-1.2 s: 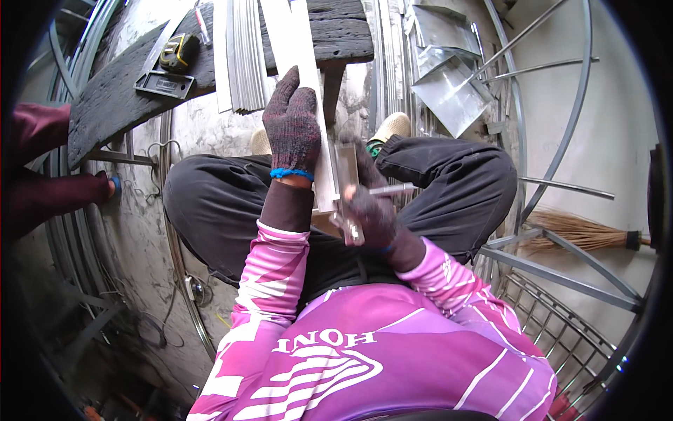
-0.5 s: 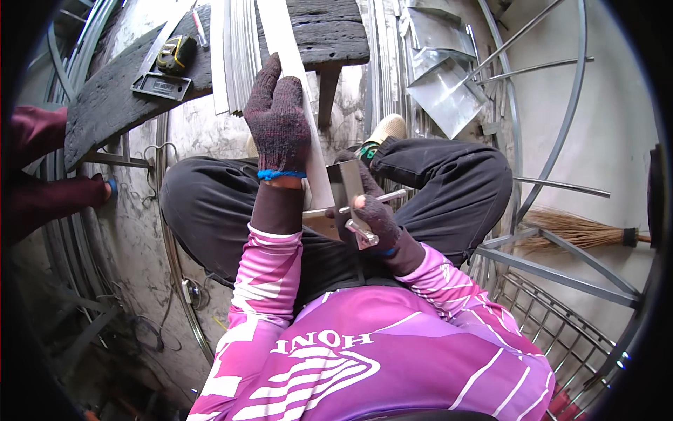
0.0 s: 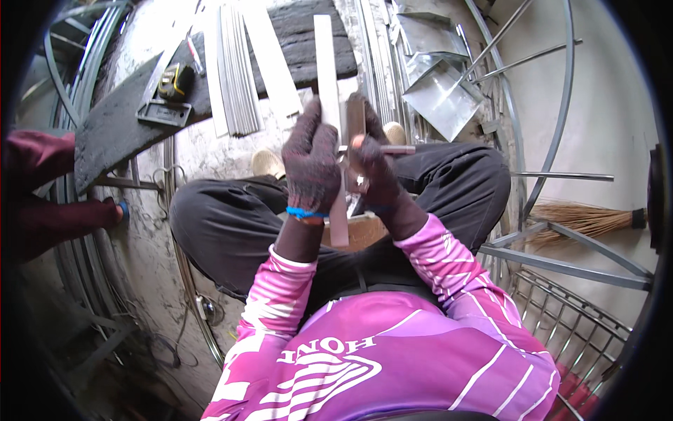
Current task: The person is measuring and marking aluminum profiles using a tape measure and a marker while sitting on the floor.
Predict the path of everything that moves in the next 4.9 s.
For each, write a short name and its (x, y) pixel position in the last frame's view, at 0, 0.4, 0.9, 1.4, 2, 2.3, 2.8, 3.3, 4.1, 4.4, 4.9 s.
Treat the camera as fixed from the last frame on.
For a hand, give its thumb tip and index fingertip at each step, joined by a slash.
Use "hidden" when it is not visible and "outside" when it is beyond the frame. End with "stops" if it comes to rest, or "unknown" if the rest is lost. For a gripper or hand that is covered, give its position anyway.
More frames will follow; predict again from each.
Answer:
metal marking gauge jig: (356, 142) (423, 95) (442, 96) (419, 98) (434, 85) (422, 89) (419, 90) (419, 90) (423, 98) (409, 101) (410, 100)
flat aluminum strip: (330, 118) (301, 62) (284, 71) (283, 55) stops
left hand: (323, 127)/(315, 103) (286, 45)/(281, 36) (292, 54)/(275, 41) (268, 124)/(266, 136) (323, 91)/(321, 100) (304, 91)/(308, 100) (265, 96)/(285, 100) (270, 81)/(298, 85) (230, 29)/(287, 35) (179, 33)/(251, 29) (221, 102)/(201, 103)
right hand: (346, 167)/(351, 130) (441, 94)/(427, 90) (438, 97)/(427, 94) (434, 108)/(420, 93) (444, 94)/(429, 84) (433, 101)/(411, 90) (428, 108)/(411, 95) (428, 108)/(412, 94) (439, 104)/(420, 94) (426, 108)/(409, 101) (436, 96)/(404, 96)

